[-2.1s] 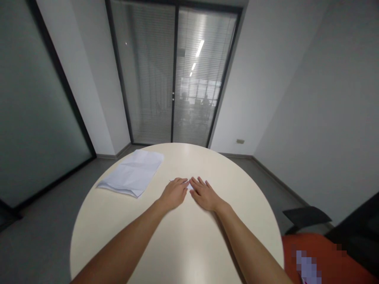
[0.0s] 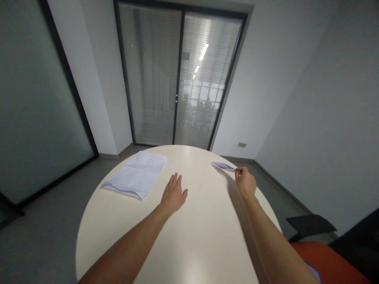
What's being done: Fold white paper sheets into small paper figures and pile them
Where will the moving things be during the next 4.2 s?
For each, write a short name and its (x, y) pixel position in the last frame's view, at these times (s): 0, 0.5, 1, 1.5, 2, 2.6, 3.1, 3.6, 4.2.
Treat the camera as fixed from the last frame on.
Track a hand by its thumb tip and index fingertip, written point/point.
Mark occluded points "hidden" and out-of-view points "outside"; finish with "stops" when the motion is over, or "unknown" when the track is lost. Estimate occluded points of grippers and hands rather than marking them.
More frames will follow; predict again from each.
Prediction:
small folded white paper: (224, 166) (229, 166) (230, 164) (230, 164) (233, 167) stops
white paper sheet: hidden hidden hidden (139, 170) (140, 169) (142, 172) (169, 169) (195, 185) (208, 199)
left hand: (185, 190)/(181, 176) (188, 188)/(183, 176) (184, 183)/(183, 173) (162, 178)/(154, 169) (159, 177)/(153, 176) (152, 177)/(152, 178) (177, 180)/(179, 179) (201, 200)/(198, 204) (201, 207)/(196, 193)
right hand: (238, 171)/(237, 171) (241, 177)/(238, 177) (238, 174)/(239, 169) (228, 176)/(228, 169) (217, 184)/(214, 184) (210, 188)/(210, 186) (209, 184)/(210, 184) (223, 185)/(224, 178) (201, 188)/(198, 184)

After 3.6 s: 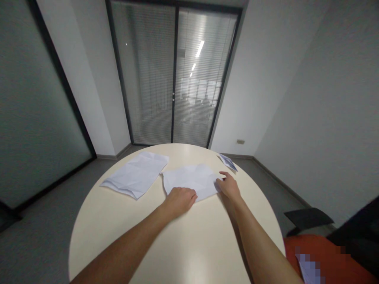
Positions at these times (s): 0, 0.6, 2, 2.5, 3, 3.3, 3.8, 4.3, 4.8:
white paper sheet: (191, 181) (203, 195) (200, 200) (198, 199) (198, 200) (197, 199) (193, 196) stops
left hand: (195, 196)/(193, 200) (196, 203)/(192, 189) (189, 191)/(185, 185) (190, 191)/(186, 179) (191, 192)/(186, 179) (188, 189)/(183, 177) (182, 185)/(176, 175) (179, 183)/(172, 173) (189, 190)/(187, 179)
right hand: (219, 180)/(220, 174) (196, 184)/(194, 180) (192, 189)/(189, 181) (197, 185)/(200, 177) (194, 186)/(194, 179) (198, 185)/(201, 177) stops

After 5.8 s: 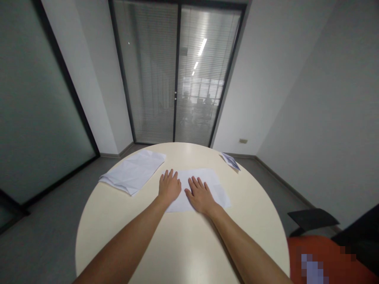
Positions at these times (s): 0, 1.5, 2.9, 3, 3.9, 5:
white paper sheet: (194, 188) (192, 183) (195, 189) (196, 187) (193, 182) (194, 171)
left hand: (179, 180)/(177, 173) (183, 183)/(180, 174) (194, 196)/(193, 182) (193, 196)/(193, 182) (189, 191)/(189, 183) (169, 166)/(165, 158)
right hand: (186, 189)/(189, 179) (208, 183)/(221, 177) (210, 181)/(215, 174) (212, 180)/(216, 173) (217, 181)/(219, 173) (190, 185)/(181, 180)

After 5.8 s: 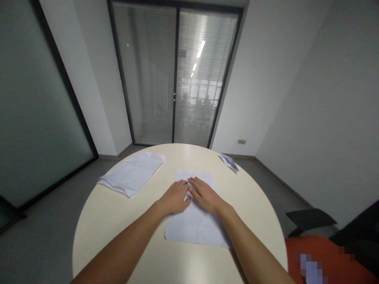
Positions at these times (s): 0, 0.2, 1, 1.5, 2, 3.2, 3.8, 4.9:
white paper sheet: (196, 202) (196, 202) (190, 214) (191, 217) (192, 216) (190, 195) (190, 186) (190, 185)
left hand: (190, 198)/(191, 188) (193, 199)/(192, 187) (190, 197)/(190, 183) (187, 192)/(188, 180) (189, 192)/(187, 179) (182, 186)/(182, 178) (184, 187)/(184, 178) (184, 188)/(181, 175)
right hand: (189, 190)/(186, 181) (192, 190)/(191, 182) (191, 192)/(189, 181) (190, 191)/(190, 180) (194, 186)/(198, 175) (189, 190)/(192, 179) (187, 193)/(187, 182) (192, 191)/(194, 180)

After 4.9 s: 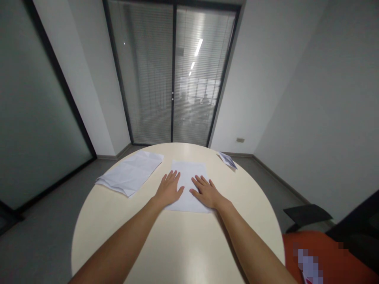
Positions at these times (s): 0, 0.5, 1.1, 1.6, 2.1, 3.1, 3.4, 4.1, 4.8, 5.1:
white paper sheet: (189, 184) (191, 180) (191, 180) (193, 179) (185, 174) (188, 174) (188, 174) (189, 174) (191, 174) (192, 175)
left hand: (183, 187)/(180, 174) (191, 197)/(190, 181) (192, 197)/(189, 182) (191, 204)/(192, 185) (186, 192)/(183, 179) (182, 192)/(184, 183) (181, 188)/(183, 184) (176, 182)/(178, 173) (175, 180)/(177, 170) (176, 179)/(176, 166)
right hand: (191, 190)/(193, 178) (190, 188)/(189, 179) (197, 186)/(196, 177) (196, 187)/(196, 178) (190, 198)/(189, 183) (197, 194)/(196, 182) (200, 187)/(198, 183) (207, 178)/(207, 177) (208, 178)/(208, 170) (208, 178)/(208, 169)

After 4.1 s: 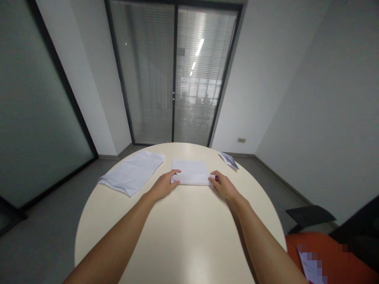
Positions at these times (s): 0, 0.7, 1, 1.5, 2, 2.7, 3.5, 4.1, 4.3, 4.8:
white paper sheet: (192, 174) (194, 174) (195, 175) (194, 176) (194, 179) (196, 187) (192, 189) (195, 190) stops
left hand: (178, 181)/(181, 173) (178, 179)/(179, 170) (179, 179)/(179, 166) (178, 176)/(177, 163) (180, 178)/(177, 162) (182, 178)/(182, 172) (193, 196)/(190, 181) (191, 191)/(185, 178) (190, 191)/(190, 179) (184, 183)/(185, 172)
right hand: (210, 177)/(210, 177) (210, 178)/(210, 170) (211, 178)/(211, 169) (210, 178)/(212, 166) (209, 178)/(211, 166) (209, 177)/(212, 184) (195, 180)/(192, 173) (201, 184)/(205, 174) (191, 188)/(190, 179) (199, 186)/(203, 176)

